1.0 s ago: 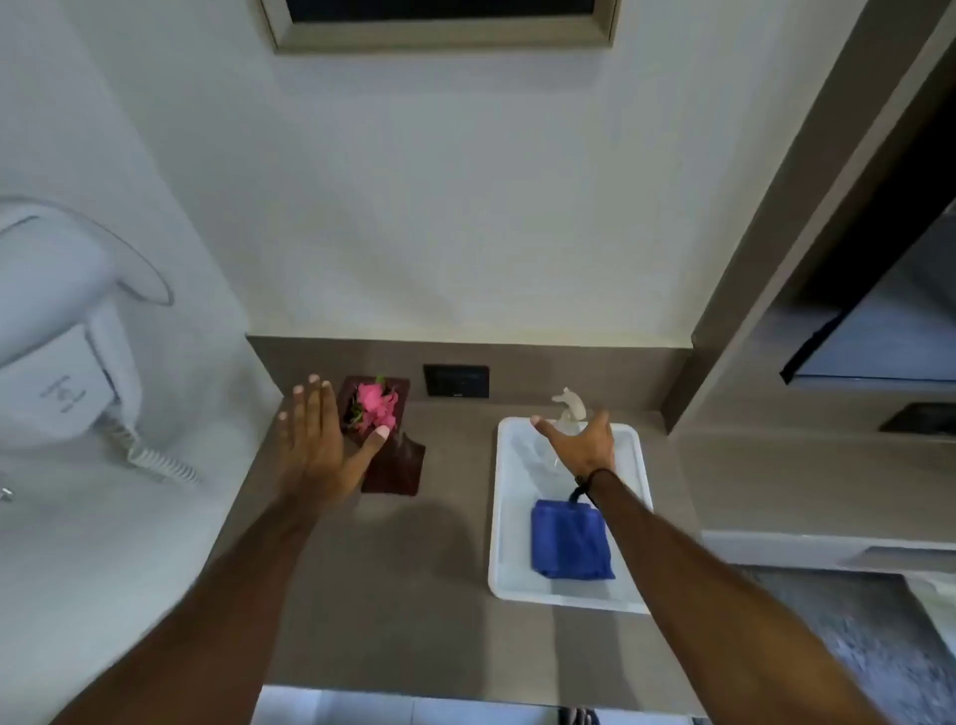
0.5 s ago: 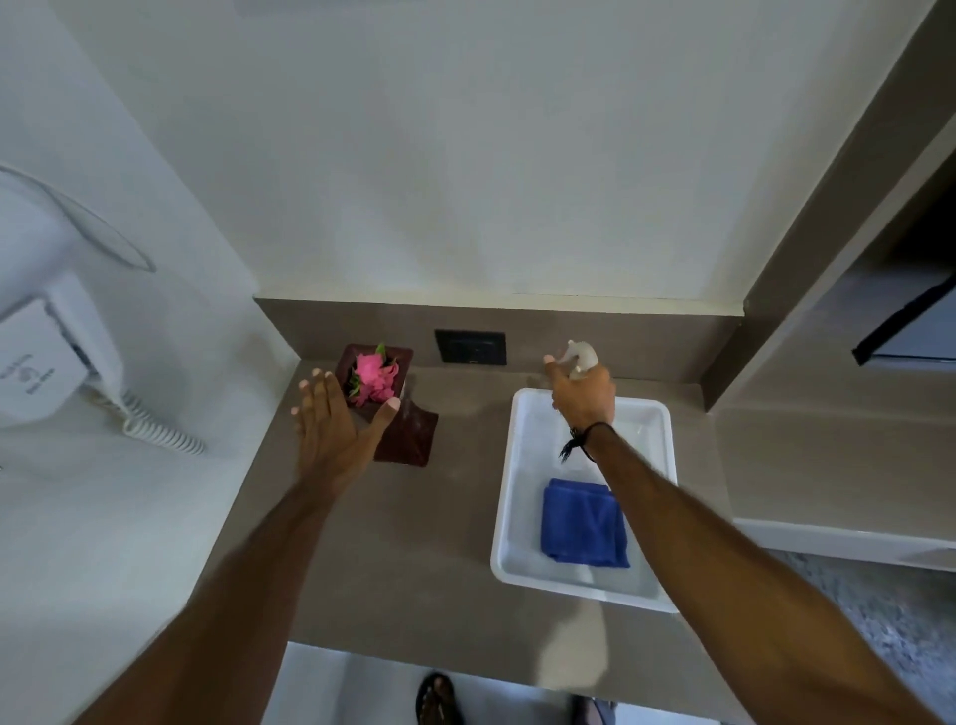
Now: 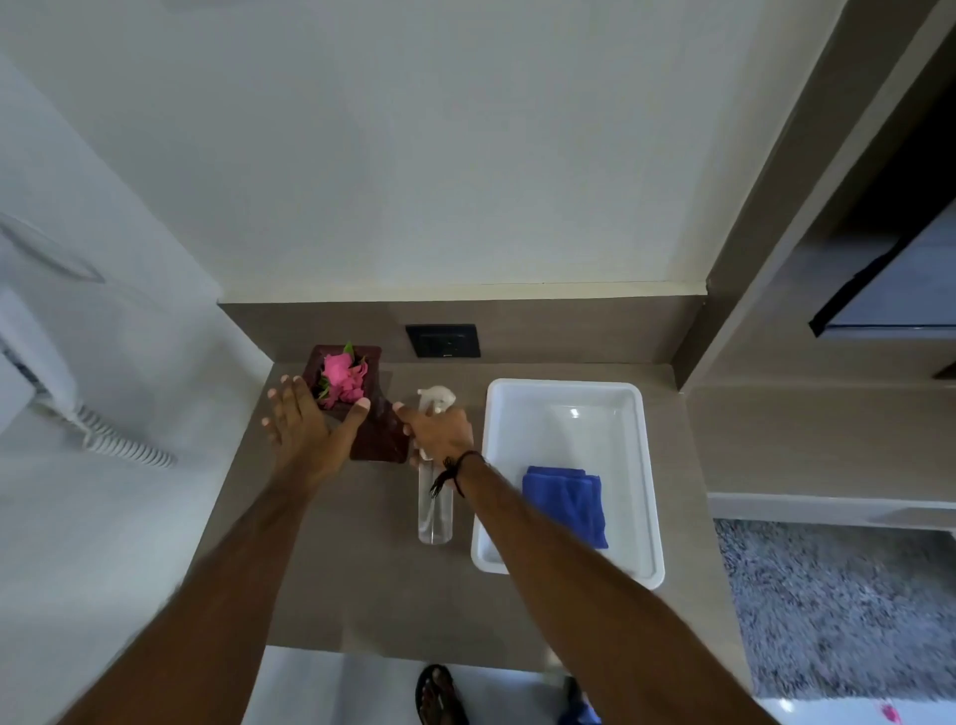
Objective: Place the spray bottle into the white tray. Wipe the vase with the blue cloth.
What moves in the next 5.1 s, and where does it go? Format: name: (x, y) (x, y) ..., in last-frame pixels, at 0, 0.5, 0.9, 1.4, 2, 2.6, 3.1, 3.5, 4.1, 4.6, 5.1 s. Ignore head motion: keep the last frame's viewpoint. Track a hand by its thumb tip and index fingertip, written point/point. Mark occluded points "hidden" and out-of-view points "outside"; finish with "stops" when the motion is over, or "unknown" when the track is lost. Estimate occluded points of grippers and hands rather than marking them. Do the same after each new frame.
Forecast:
clear spray bottle: (435, 469) (554, 381) (560, 402) stops
blue cloth: (566, 505) (566, 505) (566, 505) (555, 518) (457, 418) (404, 407) (385, 398) (402, 417) (385, 408) (386, 416) (432, 395)
right hand: (396, 407)/(409, 427) (524, 349)/(530, 367) (533, 379)/(545, 375) (543, 536)/(568, 491) (457, 417)/(472, 415) (405, 436)/(405, 418) (381, 416)/(375, 405) (401, 446)/(402, 424) (388, 430)/(381, 416) (390, 427)/(391, 412) (447, 399)/(446, 392)

